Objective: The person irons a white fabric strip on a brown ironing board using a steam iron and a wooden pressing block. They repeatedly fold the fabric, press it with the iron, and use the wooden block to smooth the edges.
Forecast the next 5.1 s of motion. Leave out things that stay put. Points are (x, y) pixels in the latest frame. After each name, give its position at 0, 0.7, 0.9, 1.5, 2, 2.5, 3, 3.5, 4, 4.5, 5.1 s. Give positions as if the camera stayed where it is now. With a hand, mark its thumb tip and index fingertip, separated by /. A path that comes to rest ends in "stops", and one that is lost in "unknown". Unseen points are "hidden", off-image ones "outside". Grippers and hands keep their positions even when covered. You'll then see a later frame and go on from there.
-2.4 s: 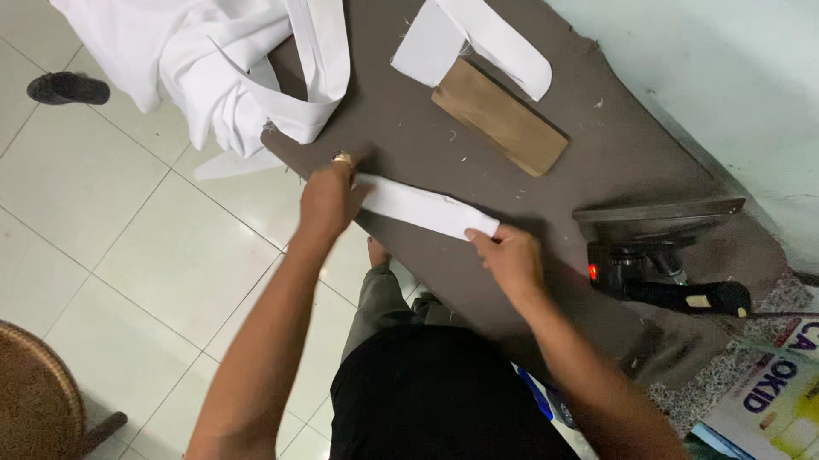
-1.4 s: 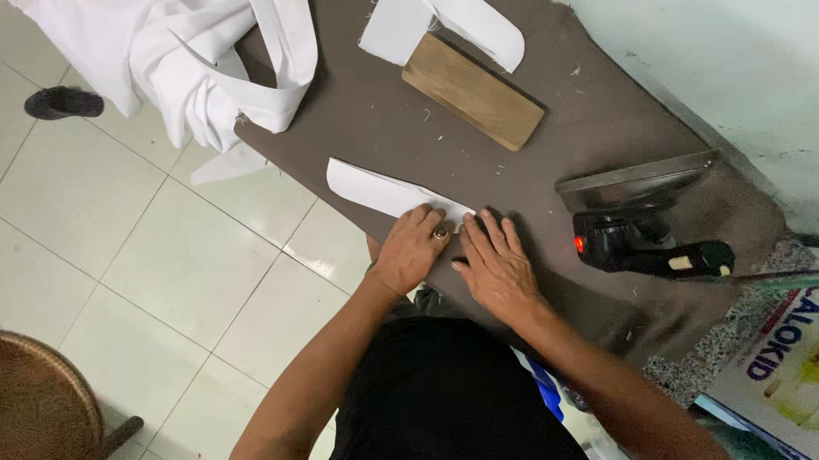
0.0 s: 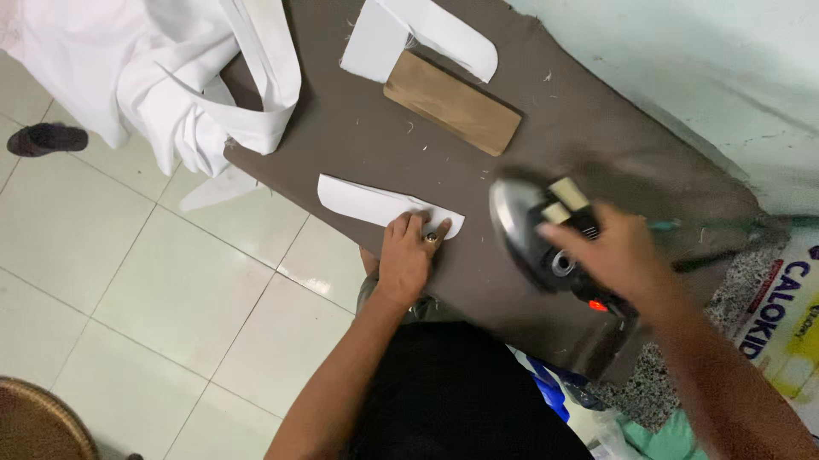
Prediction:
steam iron with black handle: (557, 240) (496, 228) (487, 232) (471, 245) (506, 237) (537, 244) (565, 253) (600, 175) (620, 183) stops
wooden pressing block: (453, 103) (453, 103) (453, 103) (462, 108) (348, 218) (380, 230) (407, 235) (436, 226) (453, 229) (467, 231) (466, 219)
left hand: (434, 239)/(448, 223) (389, 247)/(378, 212) (365, 236)/(354, 205) (489, 123)/(486, 124) (390, 249)/(408, 217) (425, 253)/(434, 205) (455, 252)/(458, 202) (484, 236)/(482, 190) (501, 246)/(502, 199) (381, 211)/(370, 185) (362, 218)/(340, 186)
right hand: (544, 231)/(581, 233) (471, 251)/(475, 228) (457, 249)/(470, 238) (437, 269)/(453, 240) (478, 265)/(490, 247) (514, 264)/(521, 246) (536, 261)/(555, 248) (605, 187)/(616, 190) (608, 226)/(623, 227) (420, 261)/(410, 223) (418, 243)/(405, 210)

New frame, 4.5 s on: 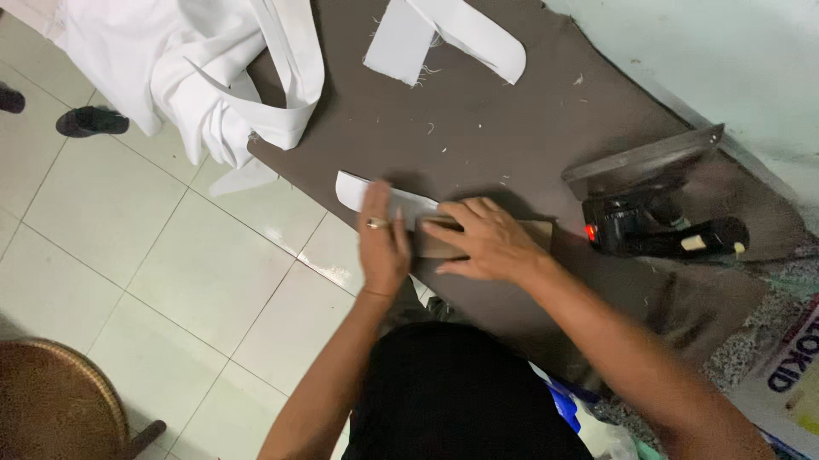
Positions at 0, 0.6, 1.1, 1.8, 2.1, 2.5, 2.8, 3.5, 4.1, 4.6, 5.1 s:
white fabric strip with rounded corners: (406, 207) (406, 207) (406, 207) (404, 202) (435, 248) (434, 217) (433, 222) (425, 226) stops
wooden pressing block: (485, 239) (484, 226) (476, 235) (480, 105) stops
left hand: (398, 213)/(389, 187) (380, 219)/(360, 186) (380, 226)/(364, 187) (419, 219)/(430, 207) (433, 251)/(439, 220) (426, 206)/(413, 208) (408, 234)/(407, 227) (437, 230)/(440, 218) (429, 226)/(422, 215) (420, 228)/(417, 211) (411, 215)/(409, 207)
right hand: (434, 267)/(427, 228) (434, 248)/(423, 215) (429, 245)/(425, 206) (445, 240)/(449, 219) (482, 231)/(484, 199) (477, 257)/(485, 225) (481, 245)/(490, 224) (460, 232)/(460, 223) (456, 233)/(465, 228) (454, 237)/(462, 228) (453, 230)/(466, 225)

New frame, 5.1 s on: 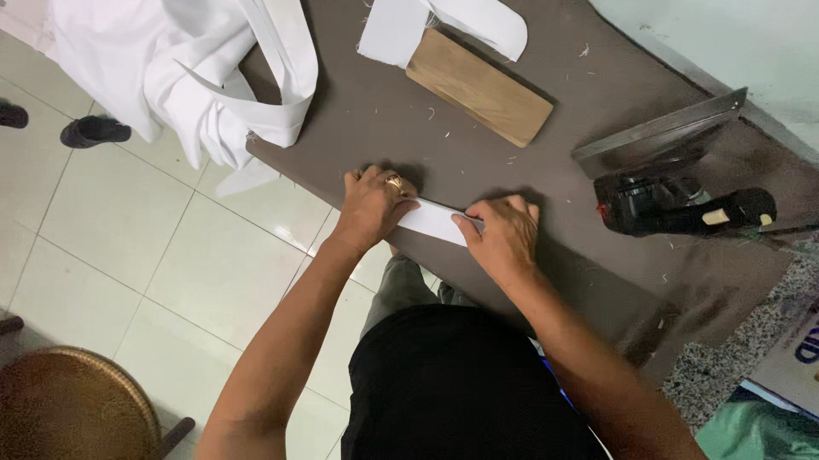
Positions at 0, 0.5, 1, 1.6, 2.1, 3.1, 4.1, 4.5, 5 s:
left hand: (414, 206)/(411, 198) (403, 204)/(402, 198) (406, 200)/(398, 196) (401, 196)/(394, 195) (437, 221)/(408, 200) (464, 226)/(403, 198) (469, 223)/(400, 196) (469, 223)/(399, 195) (462, 217)/(382, 184)
right hand: (457, 219)/(471, 213) (457, 218)/(469, 216) (457, 216)/(470, 216) (474, 225)/(484, 217) (494, 226)/(499, 218) (488, 238)/(494, 229) (494, 232)/(509, 221) (485, 295)/(478, 242) (481, 296)/(476, 240)

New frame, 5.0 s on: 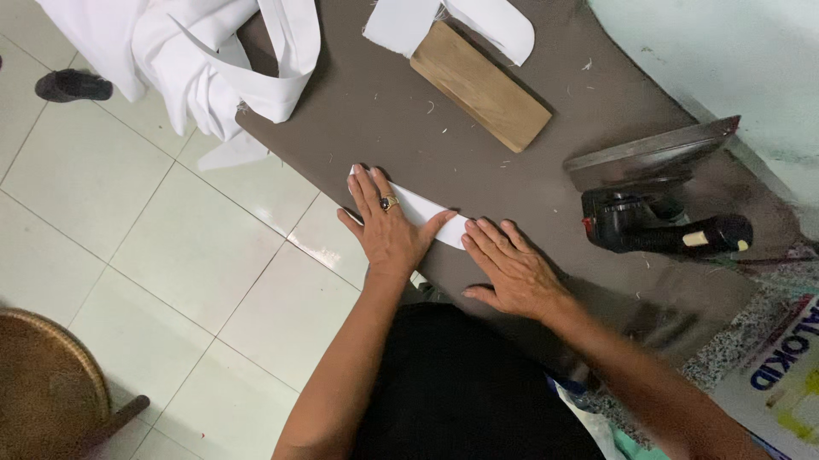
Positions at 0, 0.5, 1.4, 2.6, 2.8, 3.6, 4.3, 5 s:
steam iron with black handle: (655, 193) (655, 193) (541, 266) (474, 241) (486, 243) (493, 253) (460, 229) (449, 219)
left hand: (453, 214)/(375, 171) (453, 211)/(369, 169) (454, 217)/(377, 170) (404, 186)/(401, 163) (404, 203)/(404, 191) (410, 205)/(406, 198) (391, 187)/(386, 183) (398, 147)/(391, 141)
right hand: (463, 295)/(464, 238) (623, 282)/(644, 277) (512, 288)/(536, 259) (423, 273)/(465, 263) (438, 272)/(477, 259) (451, 280)/(492, 269) (416, 257)/(452, 241) (406, 231)/(445, 220)

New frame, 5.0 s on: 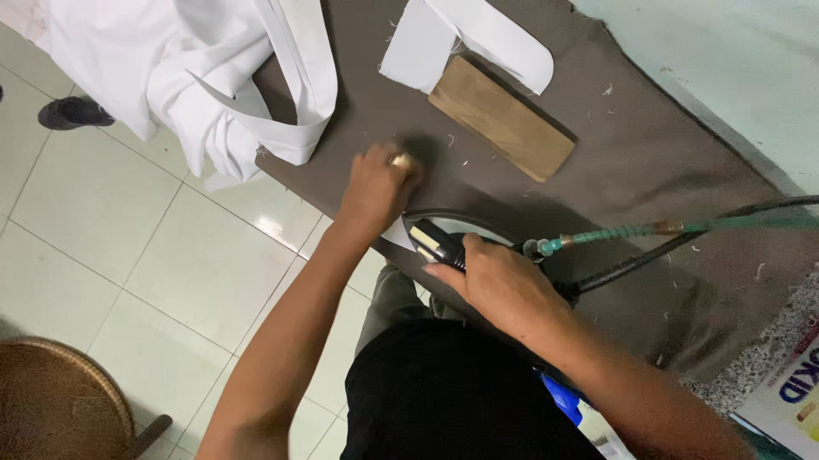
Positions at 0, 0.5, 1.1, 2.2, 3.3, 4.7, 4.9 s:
steam iron with black handle: (481, 259) (503, 257) (511, 255) (569, 321) (553, 259) (597, 338) (592, 341)
wooden pressing block: (502, 119) (499, 123) (376, 236) (417, 235) (412, 236) (436, 219) (436, 219)
left hand: (421, 181)/(413, 175) (518, 162)/(552, 107) (402, 271)/(424, 239) (434, 271)/(463, 245) (433, 272)/(457, 247) (482, 267)/(468, 263) (480, 268)/(467, 266)
right hand: (437, 272)/(474, 257) (454, 267)/(497, 252) (473, 243)/(507, 238) (531, 338)/(557, 316) (511, 238)/(548, 238) (573, 338)/(598, 317) (569, 346)/(593, 315)

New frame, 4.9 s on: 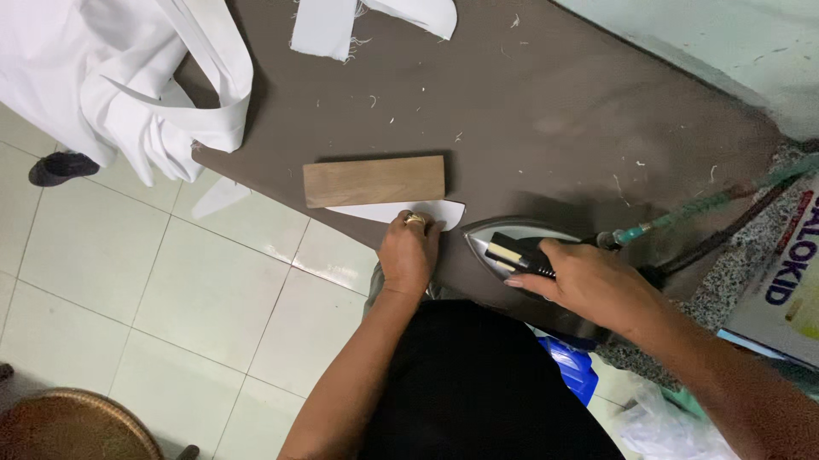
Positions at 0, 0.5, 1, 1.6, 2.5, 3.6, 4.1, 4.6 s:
white fabric strip with rounded corners: (392, 211) (392, 211) (392, 211) (392, 211) (392, 211) (392, 211) (374, 197) (351, 169)
steam iron with black handle: (544, 270) (525, 250) (548, 236) (538, 231) (470, 186) (599, 130) stops
wooden pressing block: (374, 181) (374, 181) (374, 181) (374, 181) (314, 186) (432, 201) (399, 115) (399, 115)
left hand: (439, 229)/(426, 229) (427, 224)/(418, 220) (442, 240)/(449, 215) (432, 246)/(438, 222) (342, 208)/(332, 163) (449, 238)/(473, 205) (427, 227)/(427, 206) (345, 145)/(305, 136)
right hand: (518, 277)/(544, 246) (491, 265)/(520, 235) (520, 244)/(550, 214) (507, 258)/(526, 217) (423, 205)/(449, 178) (602, 161)/(612, 158) (447, 221)/(454, 196) (430, 217)/(434, 208)

